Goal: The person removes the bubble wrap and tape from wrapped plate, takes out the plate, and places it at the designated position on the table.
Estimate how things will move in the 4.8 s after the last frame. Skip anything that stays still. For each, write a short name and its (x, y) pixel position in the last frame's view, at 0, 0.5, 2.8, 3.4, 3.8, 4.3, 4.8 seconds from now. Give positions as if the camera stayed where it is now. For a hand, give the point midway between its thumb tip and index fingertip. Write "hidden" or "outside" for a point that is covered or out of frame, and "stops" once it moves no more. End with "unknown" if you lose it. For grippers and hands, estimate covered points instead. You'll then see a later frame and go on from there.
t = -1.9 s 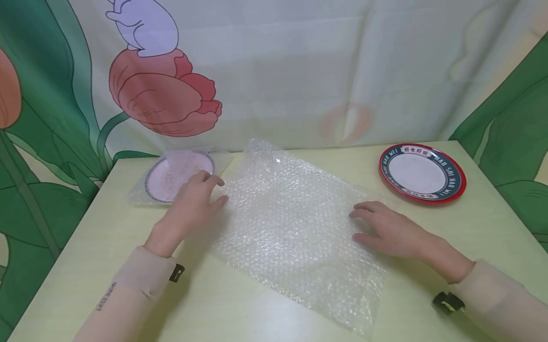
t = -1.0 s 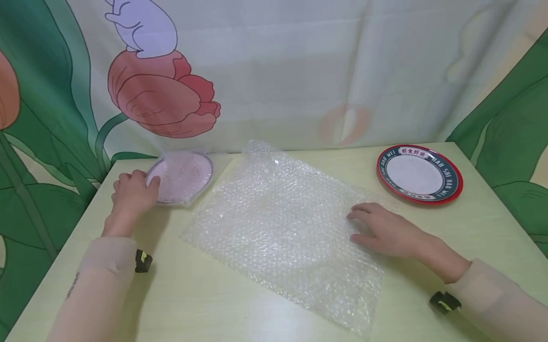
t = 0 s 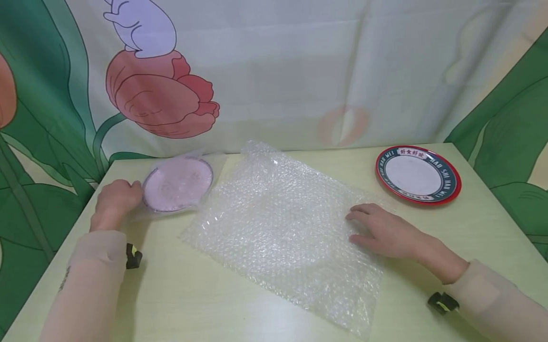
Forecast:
white plate with orange sunburst pattern: (178, 184) (178, 185) (200, 181) (235, 189) (252, 199) (269, 208) (279, 211)
small bubble wrap sheet: (176, 185) (176, 186) (200, 182) (234, 190) (251, 201) (268, 210) (278, 213)
left hand: (143, 186) (150, 190) (170, 178) (201, 183) (217, 191) (232, 198) (241, 202)

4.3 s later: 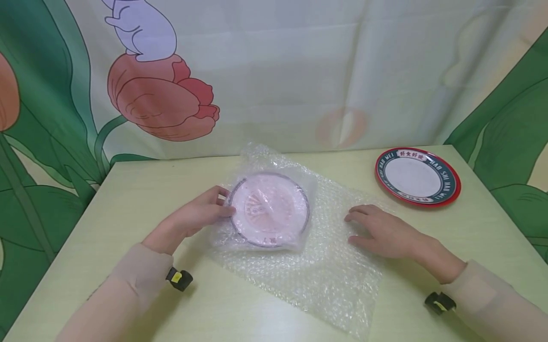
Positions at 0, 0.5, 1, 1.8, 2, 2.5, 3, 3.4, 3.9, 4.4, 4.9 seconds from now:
white plate with orange sunburst pattern: (269, 210) (278, 212) (280, 214) stops
small bubble wrap sheet: (268, 212) (278, 214) stops
left hand: (232, 199) (241, 203) (242, 207) (243, 209) (249, 210) (269, 216) (281, 218) (284, 220) stops
right hand: (334, 223) (334, 223) (333, 224) (331, 220) (326, 221) (311, 221) (303, 220) stops

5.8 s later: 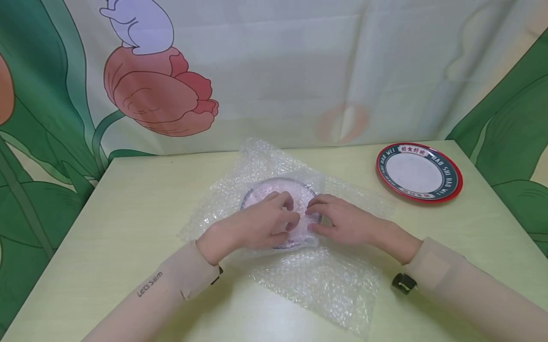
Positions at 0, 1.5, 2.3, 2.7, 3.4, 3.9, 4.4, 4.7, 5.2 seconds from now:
left hand: (281, 226) (273, 229) (268, 228) (268, 224) (273, 208) (269, 205) (266, 199) (269, 194) (263, 192)

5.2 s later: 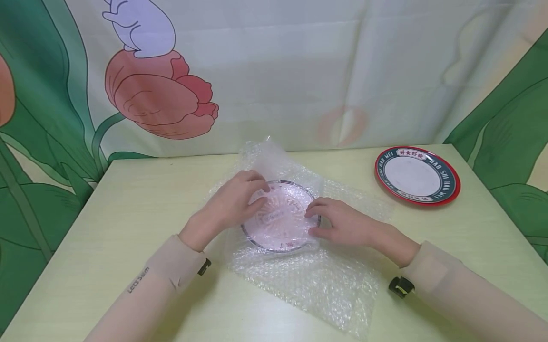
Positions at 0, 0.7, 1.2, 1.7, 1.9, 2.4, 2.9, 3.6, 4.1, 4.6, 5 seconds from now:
left hand: (262, 194) (259, 192) (261, 194) (262, 196) (261, 196) (261, 200) (266, 218) (265, 211) (258, 201) (251, 197) (237, 196)

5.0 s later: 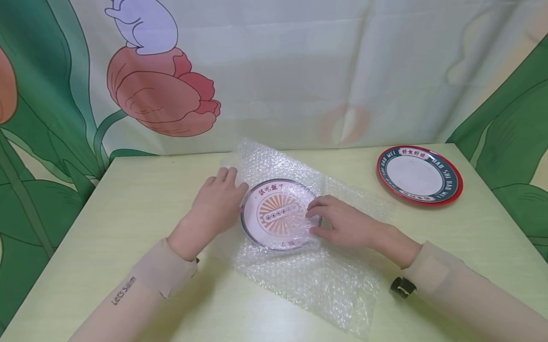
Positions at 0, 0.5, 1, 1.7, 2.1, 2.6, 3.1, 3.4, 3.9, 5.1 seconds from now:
left hand: (239, 195) (229, 196) (215, 196) (204, 198) (203, 204) (208, 204) (206, 204) (212, 204) (223, 206) (223, 207)

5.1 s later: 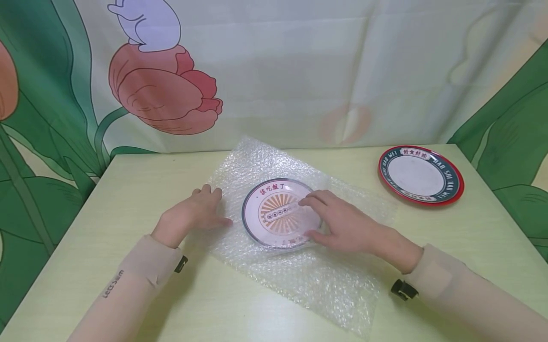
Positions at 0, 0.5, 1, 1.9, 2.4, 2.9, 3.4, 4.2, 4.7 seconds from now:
right hand: (295, 213) (297, 214) (303, 219) (313, 220) (317, 226) (317, 228) (317, 226) (313, 217) (316, 215)

